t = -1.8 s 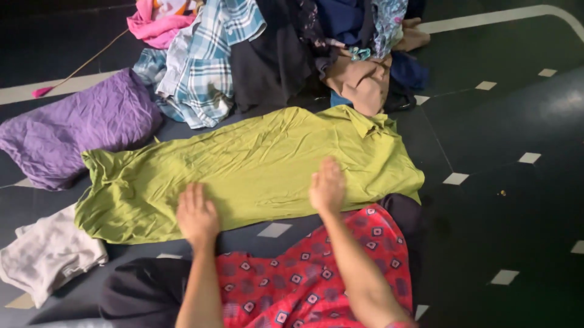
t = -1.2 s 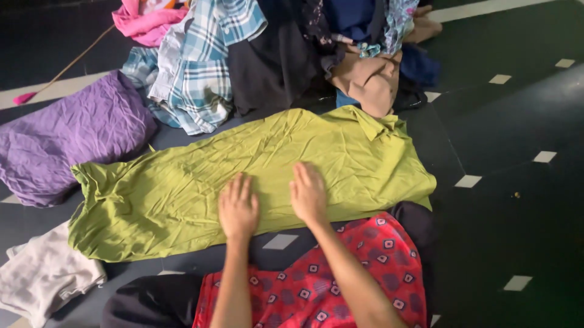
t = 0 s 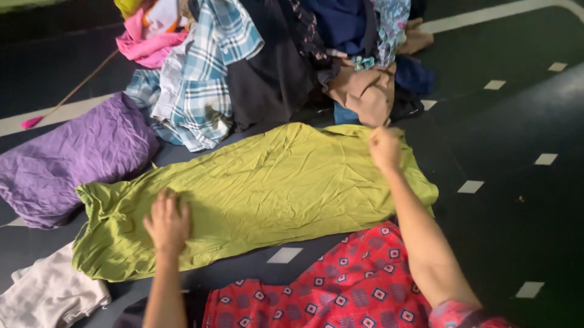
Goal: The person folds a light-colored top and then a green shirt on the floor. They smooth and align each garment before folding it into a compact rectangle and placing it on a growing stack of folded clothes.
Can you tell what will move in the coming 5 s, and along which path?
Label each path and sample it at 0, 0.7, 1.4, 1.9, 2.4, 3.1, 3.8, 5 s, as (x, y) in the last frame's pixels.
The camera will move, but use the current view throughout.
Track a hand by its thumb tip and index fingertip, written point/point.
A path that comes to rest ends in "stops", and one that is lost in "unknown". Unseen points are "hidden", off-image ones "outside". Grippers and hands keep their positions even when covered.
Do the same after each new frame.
left hand: (184, 204)/(172, 194) (146, 208)/(128, 195) (149, 216)/(131, 203) (229, 198)/(223, 180) (318, 209)/(317, 192) (183, 219)/(158, 224) (285, 194)/(272, 175) (226, 201)/(206, 188)
right hand: (374, 139)/(375, 137) (315, 153)/(319, 136) (343, 151)/(350, 134) (287, 183)/(289, 165) (344, 168)/(353, 153) (349, 167)/(357, 152) (347, 168)/(355, 152) (329, 160)/(340, 146)

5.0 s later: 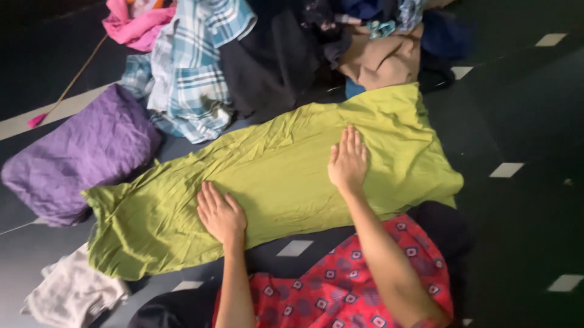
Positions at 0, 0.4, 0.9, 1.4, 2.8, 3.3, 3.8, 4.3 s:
lime green garment: (276, 178) (276, 178) (276, 178) (276, 178) (276, 178) (276, 178) (263, 182) (269, 182)
left hand: (230, 191)/(210, 180) (345, 170)/(339, 151) (260, 180)/(244, 161) (254, 188)/(237, 172) (232, 203)/(213, 188) (209, 218)/(182, 221) (212, 251)/(194, 213) (181, 251)/(177, 221)
right hand: (335, 144)/(348, 127) (336, 150)/(347, 132) (334, 148)/(346, 131) (336, 143)/(350, 125) (323, 173)/(335, 153) (350, 179)/(371, 155) (378, 189)/(356, 167) (393, 170)/(376, 160)

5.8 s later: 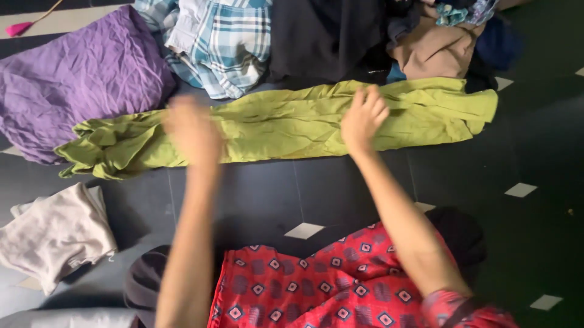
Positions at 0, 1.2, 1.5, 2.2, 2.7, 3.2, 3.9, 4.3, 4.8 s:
lime green garment: (278, 126) (283, 139) (275, 138) (293, 139) (310, 135) (351, 131) (356, 128) (357, 128) (332, 138)
left hand: (211, 122)/(201, 110) (208, 158)/(192, 137) (189, 151)/(167, 139) (201, 151)/(180, 134) (220, 152)/(205, 135) (278, 158)/(264, 144) (280, 162)/(268, 145) (283, 158)/(270, 147) (264, 165)/(254, 148)
right hand: (356, 106)/(363, 87) (320, 138)/(335, 114) (316, 140)/(333, 120) (118, 198)/(136, 146) (195, 134)/(188, 128) (340, 141)/(338, 127) (271, 137)/(282, 114) (328, 120)/(342, 105) (305, 132)/(317, 113)

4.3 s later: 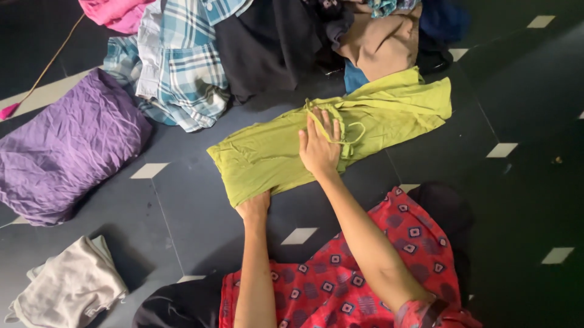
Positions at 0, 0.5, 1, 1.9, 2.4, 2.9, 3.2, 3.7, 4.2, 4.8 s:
lime green garment: (328, 135) (304, 150) (245, 174) (269, 164) (266, 159) (262, 165) (259, 161) (262, 162) (258, 169) (259, 168)
left hand: (267, 177)/(252, 168) (247, 187)/(235, 173) (301, 170)/(297, 165) (302, 175)/(267, 150) (269, 205)/(257, 172) (259, 202)/(246, 176) (258, 203)/(238, 175) (232, 201)/(230, 182) (259, 168)/(246, 147) (253, 172)/(226, 155)
right hand: (300, 133)/(310, 115) (280, 148)/(288, 128) (253, 173)/(252, 149) (283, 171)/(262, 156) (272, 162)/(258, 157) (287, 172)/(275, 167) (280, 187)/(277, 182) (279, 183)/(278, 180) (245, 163)/(242, 146) (283, 130)/(291, 112)

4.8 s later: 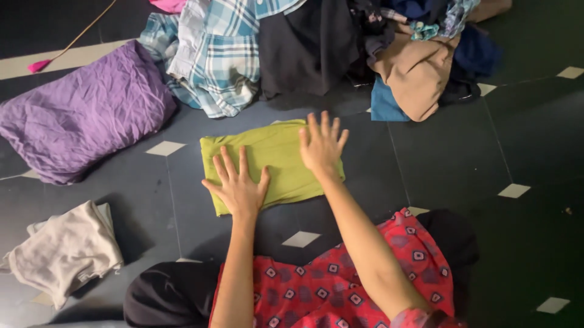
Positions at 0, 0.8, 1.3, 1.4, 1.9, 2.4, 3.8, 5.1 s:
lime green garment: (272, 166) (262, 159) (262, 160) (261, 159) (268, 164) (268, 163) (273, 160) (192, 146)
left hand: (266, 169)/(241, 148) (258, 170)/(229, 154) (247, 167)/(220, 155) (246, 166)/(219, 155) (268, 171)/(266, 155) (240, 136)/(237, 138) (273, 194)/(269, 169) (187, 167)/(178, 147)
right hand: (302, 131)/(312, 116) (313, 109)/(317, 115) (300, 116)/(311, 103) (277, 140)/(284, 122) (265, 169)/(261, 150) (260, 170)/(259, 148) (297, 190)/(273, 168) (214, 149)/(188, 132)

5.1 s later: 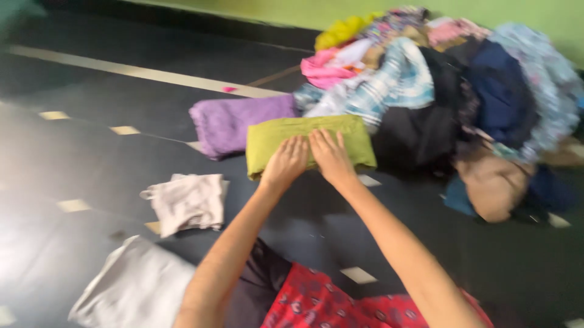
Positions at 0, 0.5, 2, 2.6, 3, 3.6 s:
lime green garment: (310, 142) (272, 107) (246, 107) (240, 109) stops
left hand: (299, 156)/(302, 139) (266, 116)/(266, 98) (239, 128)/(240, 116) (226, 138)/(231, 122) (261, 130)/(258, 117) (331, 129)/(332, 114)
right hand: (320, 153)/(312, 133) (286, 112)/(276, 92) (258, 125)/(253, 113) (254, 150)/(254, 130) (265, 135)/(264, 119) (342, 128)/(345, 109)

